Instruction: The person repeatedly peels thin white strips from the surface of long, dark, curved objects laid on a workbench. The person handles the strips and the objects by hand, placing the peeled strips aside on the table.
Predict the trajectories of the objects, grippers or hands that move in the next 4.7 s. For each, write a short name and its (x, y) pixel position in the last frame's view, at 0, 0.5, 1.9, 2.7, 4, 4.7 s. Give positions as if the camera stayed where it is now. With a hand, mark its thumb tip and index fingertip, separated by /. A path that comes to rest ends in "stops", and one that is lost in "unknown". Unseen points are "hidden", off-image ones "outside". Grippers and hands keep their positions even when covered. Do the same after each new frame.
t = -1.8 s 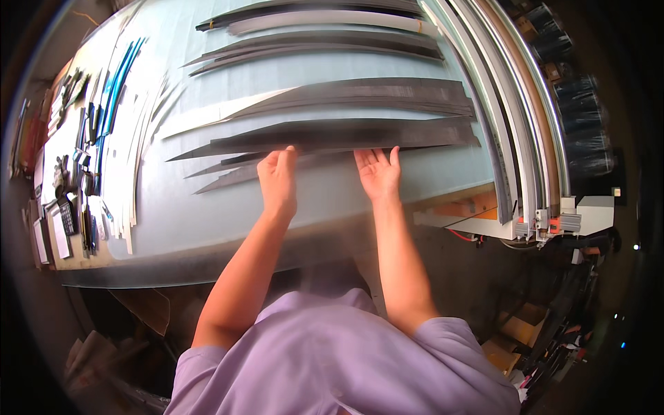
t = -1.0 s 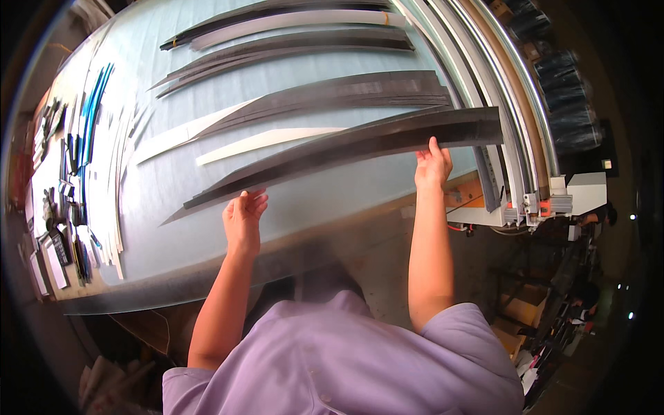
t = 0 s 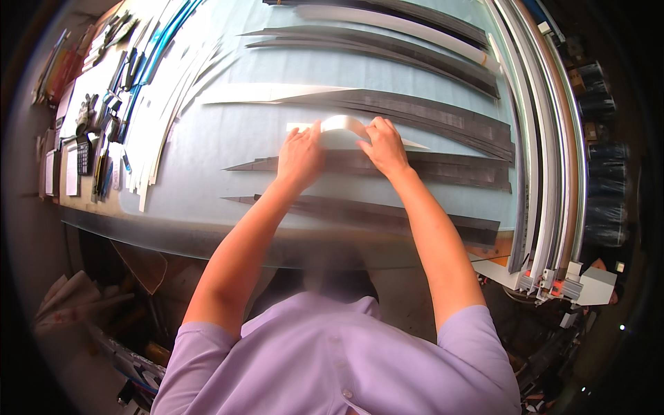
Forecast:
white tapered strip: (340, 122) (323, 138) (274, 214) (275, 211) (275, 213) (271, 215)
left hand: (322, 148)/(317, 122) (300, 246)/(290, 210) (257, 211)/(240, 215) (258, 211)/(242, 212) (257, 210)/(236, 212) (265, 236)/(273, 220)
right hand: (368, 137)/(368, 135) (369, 159)/(367, 154) (291, 215)/(311, 220) (292, 212)/(311, 215) (293, 213)/(311, 214) (306, 224)/(316, 219)

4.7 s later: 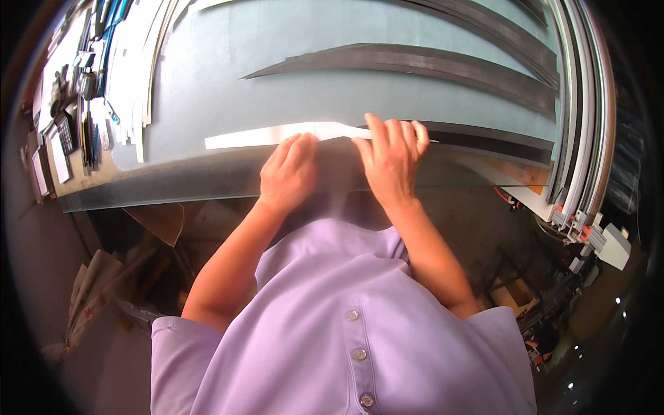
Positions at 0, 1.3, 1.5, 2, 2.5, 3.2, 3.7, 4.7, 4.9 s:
left hand: (303, 157)/(313, 136) (297, 160)/(307, 139) (299, 158)/(309, 137) (302, 155)/(320, 135) (302, 156)/(320, 132) (303, 156)/(313, 137) (295, 149)/(299, 133) (298, 158)/(309, 140) (298, 162)/(309, 139)
right hand: (358, 137)/(371, 129) (404, 122)/(414, 125) (408, 121)/(423, 113) (376, 147)/(373, 122) (416, 121)/(421, 116) (396, 121)/(401, 122) (362, 123)/(370, 132) (409, 122)/(415, 127) (408, 121)/(414, 128)

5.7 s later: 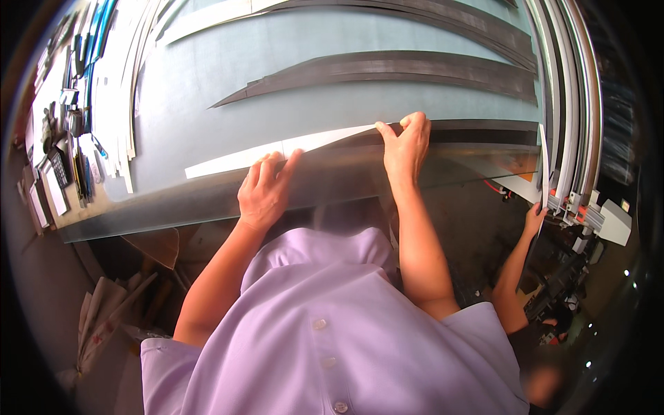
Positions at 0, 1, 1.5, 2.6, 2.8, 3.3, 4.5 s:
long dark tapered strip: (436, 131) (436, 131) (436, 131) (424, 128) (433, 106) (413, 22) hidden
white tapered strip: (285, 146) (281, 148) (284, 144) (292, 142) (274, 112) (275, 12) hidden
stack of dark strips with white tips: (368, 4) (368, 4) (368, 4) (368, 4) (368, 4) (368, 4) (393, 33)
left hand: (274, 174)/(299, 149) (239, 186)/(243, 161) (292, 181)/(291, 153) (281, 151)/(283, 135) (274, 99)/(277, 95) (275, 31)/outside (278, 41)/(285, 8)
right hand: (382, 125)/(403, 122) (385, 139)/(382, 120) (319, 159)/(311, 142) (438, 139)/(451, 125) (467, 103)/(474, 100) (437, 35)/(431, 2) (435, 36)/(435, 28)

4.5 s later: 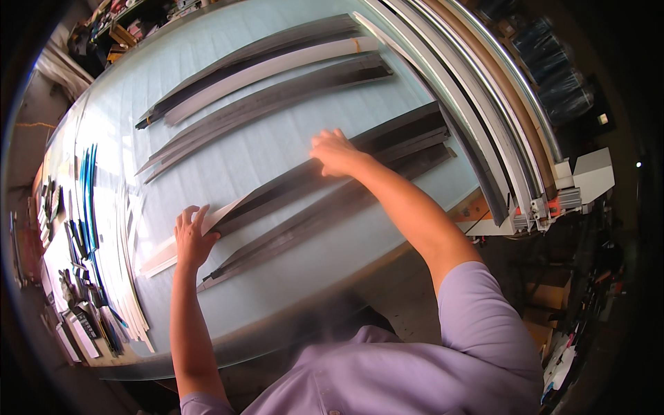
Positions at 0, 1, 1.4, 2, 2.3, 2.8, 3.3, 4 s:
stack of dark strips with white tips: (296, 184) (301, 149) (302, 154) (289, 154) (277, 161) (270, 158) (262, 161) (255, 158)
left hand: (213, 236)/(206, 209) (200, 218)/(203, 209) (203, 223)/(203, 211) (199, 220)/(195, 208) (197, 212)/(196, 210) (210, 193)/(205, 180) (213, 190)/(208, 175) (129, 258)/(120, 266)
right hand: (325, 169)/(321, 162) (387, 107)/(416, 87) (416, 94)/(424, 76) (409, 97)/(420, 77) (351, 124)/(341, 114) (356, 119)/(347, 110) (350, 135)/(329, 113) (310, 235)/(300, 223)

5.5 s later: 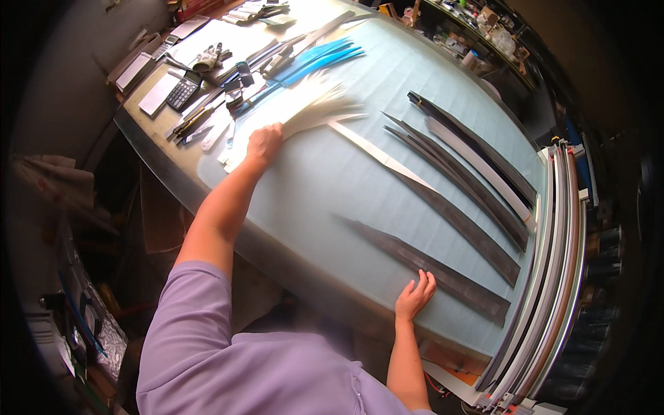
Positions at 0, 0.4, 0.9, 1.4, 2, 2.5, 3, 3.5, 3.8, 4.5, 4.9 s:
bunch of white tapered strips: (280, 120) (283, 118) (363, 115) (391, 212) stops
left hand: (272, 134)/(271, 136) (272, 126)/(271, 124) (316, 141)/(325, 124) (373, 211)/(379, 196) (338, 233)/(345, 221) (334, 219)/(335, 218) (362, 203)/(362, 203) (384, 204)/(382, 203) (401, 201)/(400, 201) (428, 198)/(427, 198) (347, 221)/(348, 224)
right hand: (413, 282)/(422, 271) (411, 282)/(421, 270) (409, 281)/(418, 271) (419, 280)/(436, 270) (420, 284)/(435, 269) (423, 283)/(433, 272) (424, 279)/(429, 275) (421, 277)/(433, 274) (414, 277)/(428, 272) (435, 271)/(448, 266) (469, 298)/(473, 290)

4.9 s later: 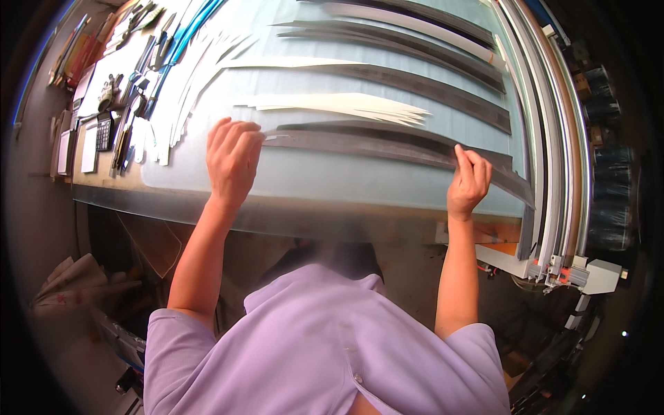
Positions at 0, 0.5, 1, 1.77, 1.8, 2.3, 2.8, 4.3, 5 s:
long dark tapered strip: (394, 148) (381, 197) (397, 205) stops
small metal blade: (519, 179) (519, 179) (519, 179) (521, 170) (512, 159) (292, 131) (291, 131) (463, 158) (519, 194)
left hand: (261, 136)/(261, 138) (276, 177)/(279, 168) (252, 170)/(237, 155) (265, 168)/(248, 153) (266, 171)/(249, 155) (307, 179)/(285, 148) (307, 179)/(285, 148) (168, 277)/(170, 285) (170, 262)/(152, 258)
right hand: (457, 161)/(457, 150) (404, 192)/(407, 187) (513, 193)/(515, 194) (519, 177)/(522, 175) (512, 169)/(515, 167) (309, 140)/(308, 136) (313, 136)/(311, 134) (460, 168)/(462, 166) (519, 202)/(519, 201)

